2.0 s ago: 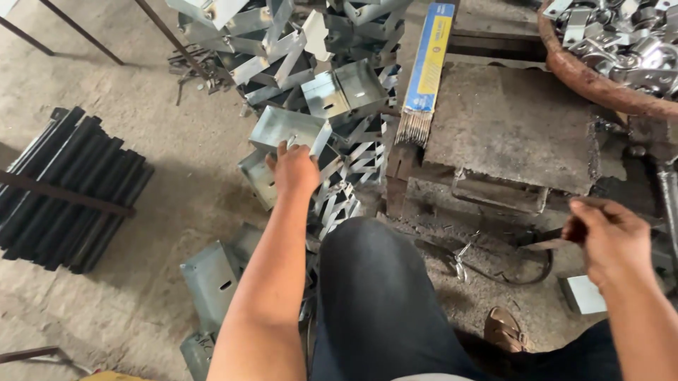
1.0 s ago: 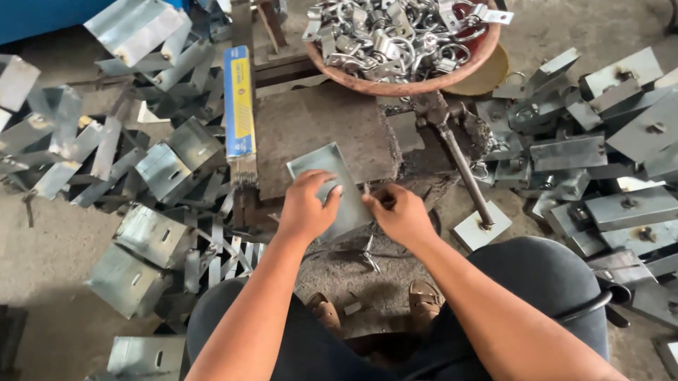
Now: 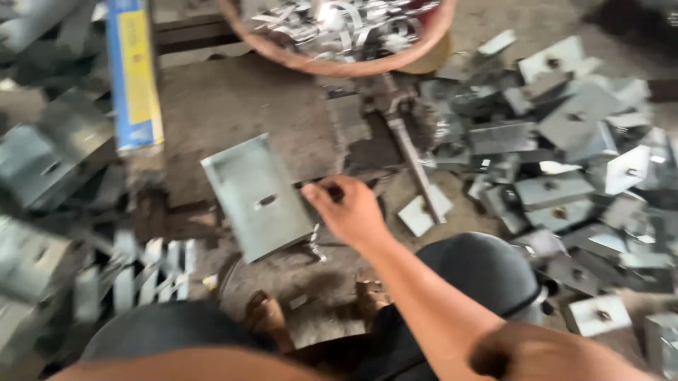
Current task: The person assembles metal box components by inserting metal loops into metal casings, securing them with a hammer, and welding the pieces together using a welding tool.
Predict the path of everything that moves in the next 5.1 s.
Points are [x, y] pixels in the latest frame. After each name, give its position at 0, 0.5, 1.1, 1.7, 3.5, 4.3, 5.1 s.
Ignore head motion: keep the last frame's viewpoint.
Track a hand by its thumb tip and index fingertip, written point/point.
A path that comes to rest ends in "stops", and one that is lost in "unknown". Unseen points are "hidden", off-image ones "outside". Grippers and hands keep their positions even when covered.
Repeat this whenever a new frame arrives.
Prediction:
open rectangular metal casing: [257, 198] [257, 198] [257, 198] [257, 198] [332, 192] [334, 194] [327, 221]
metal ring loop with tab: hidden hidden hidden [420, 125] [322, 159] [323, 169] [326, 195]
ball-peen hammer: [408, 151] [408, 151] [408, 151] [408, 151] [408, 210] [379, 203] [449, 207]
left hand: [428, 287]/[432, 253] [442, 294]/[448, 263] [376, 11]/outside [392, 155]/[380, 165] [322, 135]/[315, 130] [311, 146]/[303, 140] [322, 170]/[317, 155]
right hand: [319, 185]/[333, 189] [352, 182]/[364, 193] [359, 180]/[363, 193] [435, 150]/[398, 150] [421, 240]/[444, 223] [395, 246]/[402, 241] [435, 241]/[433, 223]

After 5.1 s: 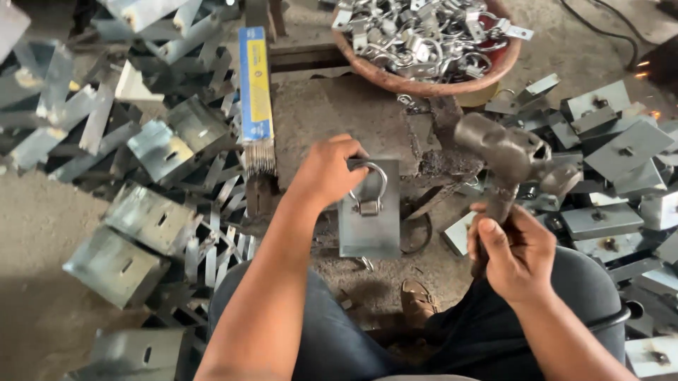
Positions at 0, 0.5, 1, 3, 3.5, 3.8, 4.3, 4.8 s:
open rectangular metal casing: [370, 214] [358, 163] [357, 144] [340, 144] stops
metal ring loop with tab: [368, 190] [386, 165] [388, 135] [341, 138] [339, 131] stops
ball-peen hammer: [500, 190] [518, 173] [452, 183] [470, 184] stops
welding electrode holder with rod: hidden hidden hidden hidden [428, 160] [402, 161] [399, 162] [401, 157]
left hand: [365, 167]/[360, 154] [350, 143]/[345, 140] [341, 129]/[340, 139] [332, 133]/[328, 131] [332, 131]/[327, 127] stops
right hand: [481, 224]/[474, 210] [495, 206]/[521, 176] [452, 206]/[456, 180] unknown

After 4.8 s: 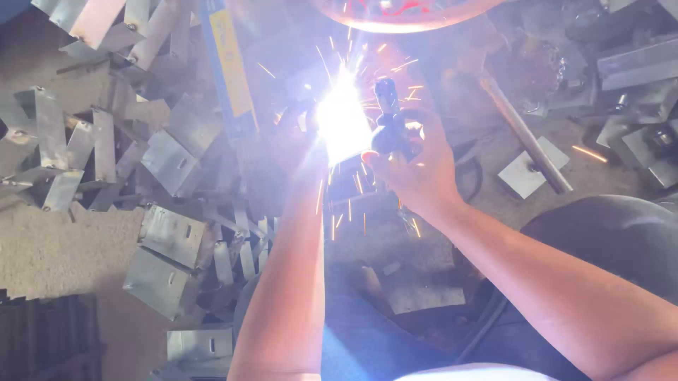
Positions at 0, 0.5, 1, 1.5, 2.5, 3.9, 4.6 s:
welding electrode holder with rod: [390, 125] [399, 120] [392, 131] [391, 130] [480, 75] [487, 101] [411, 131]
left hand: [316, 108]/[312, 104] [320, 109]/[301, 110] [319, 111]/[296, 109] [319, 107]/[293, 106] [319, 110]/[289, 108] [315, 111]/[286, 111] [318, 109]/[284, 106]
right hand: [367, 156]/[398, 113] [374, 148]/[413, 109] [367, 156]/[406, 116] [366, 154]/[400, 116] [441, 110]/[491, 57] [464, 134]/[499, 83] [387, 163]/[411, 125]

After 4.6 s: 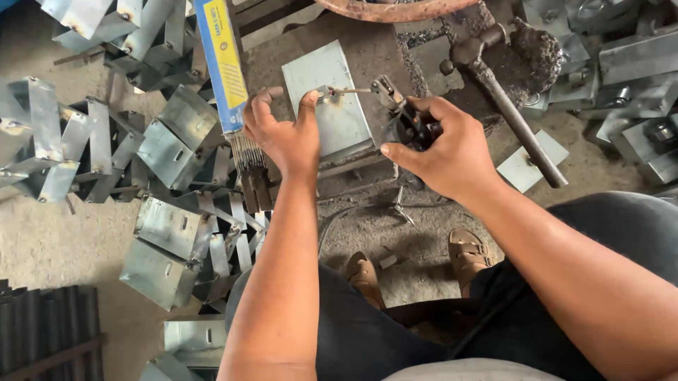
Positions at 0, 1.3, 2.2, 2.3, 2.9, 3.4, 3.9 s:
welding electrode holder with rod: [410, 119] [402, 118] [394, 120] [396, 121] [408, 111] [399, 117] [393, 116]
right hand: [386, 152]/[410, 112] [382, 150]/[403, 107] [378, 149]/[396, 103] [378, 149]/[394, 104] [386, 135]/[407, 104] [378, 145]/[401, 107] [378, 143]/[399, 99]

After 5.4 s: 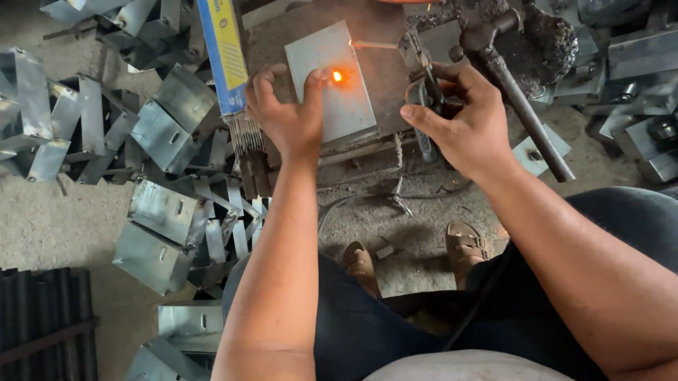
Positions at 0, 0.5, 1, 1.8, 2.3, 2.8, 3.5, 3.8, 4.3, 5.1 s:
open rectangular metal casing: [333, 84] [332, 88] [322, 95] [333, 97] [303, 99] [351, 106] [384, 101] [373, 100] [329, 122] [320, 95]
metal ring loop with tab: [328, 76] [328, 81] [318, 85] [327, 78] [294, 73] [348, 79] [391, 80] [372, 107] [359, 115] [345, 85]
ball-peen hammer: [516, 98] [516, 98] [516, 98] [516, 98] [516, 98] [516, 98] [516, 98] [516, 98] [516, 98] [461, 69]
welding electrode holder with rod: [425, 92] [432, 104] [478, 75] [536, 63] [672, 169] outside hidden hidden hidden hidden
left hand: [320, 76]/[284, 71] [304, 82]/[277, 78] [375, 129]/[296, 122] [287, 158]/[344, 131] [273, 158]/[343, 135] [308, 162]/[391, 152] [310, 133]/[390, 144] [310, 109]/[311, 111] [303, 98]/[297, 90] [281, 46]/[283, 56]
right hand: [406, 110]/[425, 79] [411, 104]/[430, 69] [468, 52]/[487, 15] [510, 57]/[544, 19] unknown

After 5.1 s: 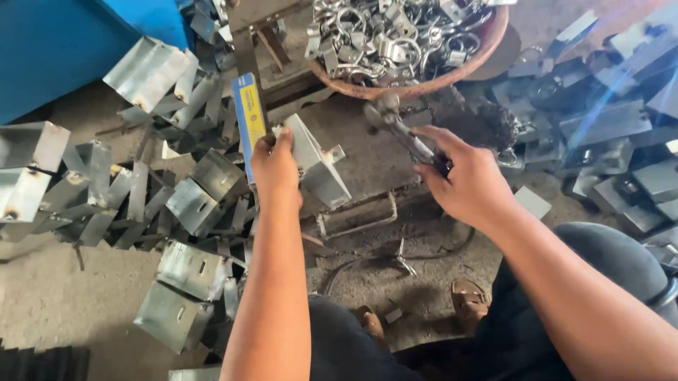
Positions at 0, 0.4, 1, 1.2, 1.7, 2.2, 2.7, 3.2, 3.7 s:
open rectangular metal casing: [315, 162] [313, 158] [311, 156] [312, 154] [331, 143] [342, 150] [336, 145] [333, 149] [343, 158]
metal ring loop with tab: [334, 155] [298, 168] [328, 149] [329, 147] [305, 152] [327, 162] [324, 160] [326, 159] [329, 169]
ball-peen hammer: [413, 141] [364, 169] [376, 137] [385, 124] [462, 105] [503, 106] [365, 157] [367, 143] [394, 119]
left hand: [285, 129]/[286, 135] [282, 125]/[272, 131] [281, 123]/[275, 134] [280, 122]/[271, 131] [291, 141]/[286, 137] [313, 172]/[296, 160] stops
right hand: [423, 169]/[428, 127] [380, 189]/[370, 155] [382, 167]/[378, 134] [380, 159]/[382, 129] [427, 123]/[437, 111] [464, 113]/[472, 111] [376, 172]/[385, 163] [377, 162]/[388, 156] [406, 145]/[417, 141]

